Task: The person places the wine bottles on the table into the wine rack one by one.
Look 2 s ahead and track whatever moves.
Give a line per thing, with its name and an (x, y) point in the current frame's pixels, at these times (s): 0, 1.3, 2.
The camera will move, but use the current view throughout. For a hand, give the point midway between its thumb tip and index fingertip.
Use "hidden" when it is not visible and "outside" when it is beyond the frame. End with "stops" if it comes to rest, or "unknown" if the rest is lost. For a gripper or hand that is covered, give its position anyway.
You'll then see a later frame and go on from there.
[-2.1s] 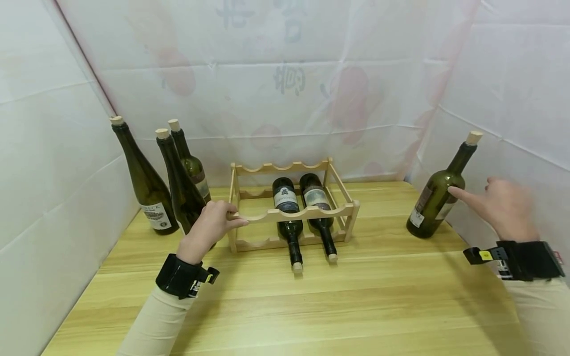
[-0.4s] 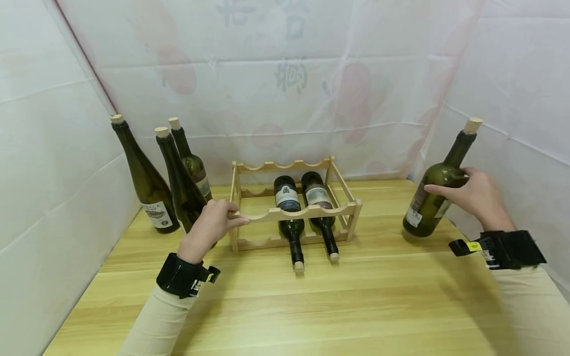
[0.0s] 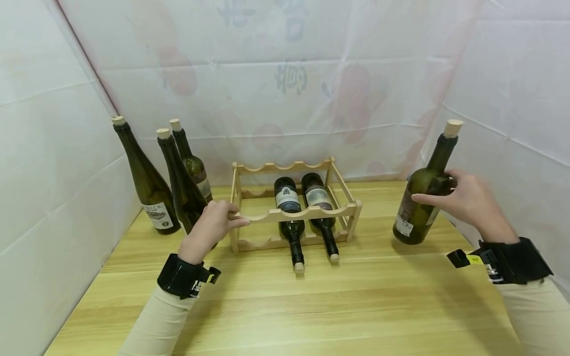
green wine bottle with rounded shoulders and gray-brown label: (427, 192) (370, 234) (320, 236)
right hand: (436, 189) (373, 234) (322, 242)

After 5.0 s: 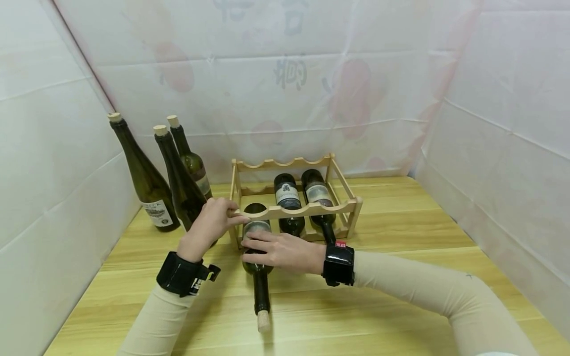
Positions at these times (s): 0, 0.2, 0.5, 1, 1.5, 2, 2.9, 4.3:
green wine bottle with rounded shoulders and gray-brown label: (258, 255) (258, 255) (258, 246) (259, 241) (259, 241) (258, 242) (259, 242) (260, 213)
right hand: (258, 261) (259, 260) (262, 252) (265, 246) (268, 251) (264, 276) (259, 283) (259, 246)

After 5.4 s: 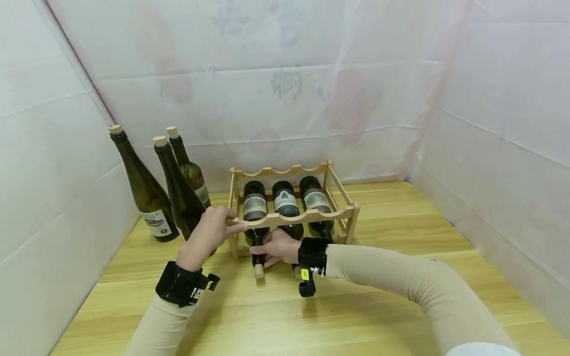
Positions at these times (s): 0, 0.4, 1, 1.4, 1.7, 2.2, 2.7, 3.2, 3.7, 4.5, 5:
left hand: (246, 231) (245, 231) (246, 231) (246, 230) (246, 230) (247, 230) (246, 230) (227, 206) (177, 184) (182, 190) (187, 198)
right hand: (258, 255) (264, 254) (268, 248) (296, 234) (334, 200) (350, 199) (348, 206) stops

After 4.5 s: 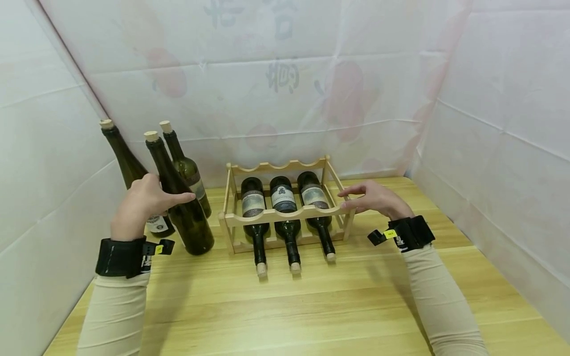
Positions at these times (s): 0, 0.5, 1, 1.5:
tapered dark green wine bottle with white label: (180, 198) (182, 198) (182, 187) (191, 152)
left hand: (175, 187) (181, 194) (186, 187) (198, 154)

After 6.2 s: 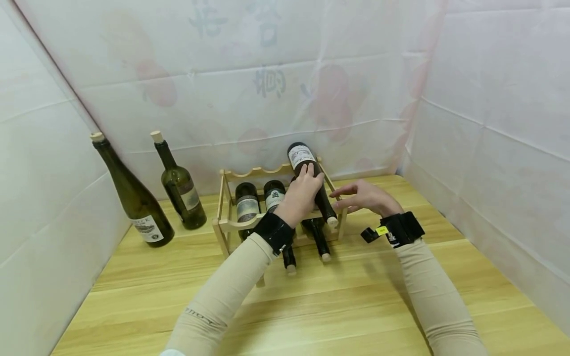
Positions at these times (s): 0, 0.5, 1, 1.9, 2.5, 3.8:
left hand: (323, 187) (324, 189) (327, 189) (328, 220) (331, 227) (292, 202)

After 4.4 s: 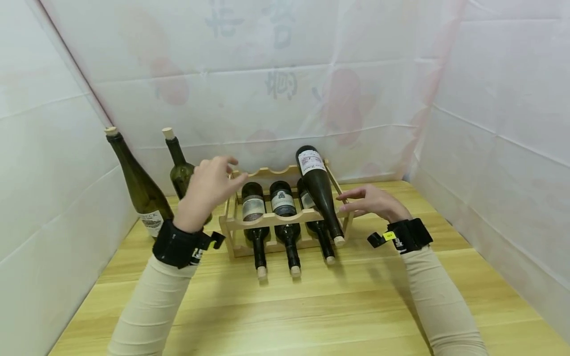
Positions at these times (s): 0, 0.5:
left hand: (245, 169) (197, 155)

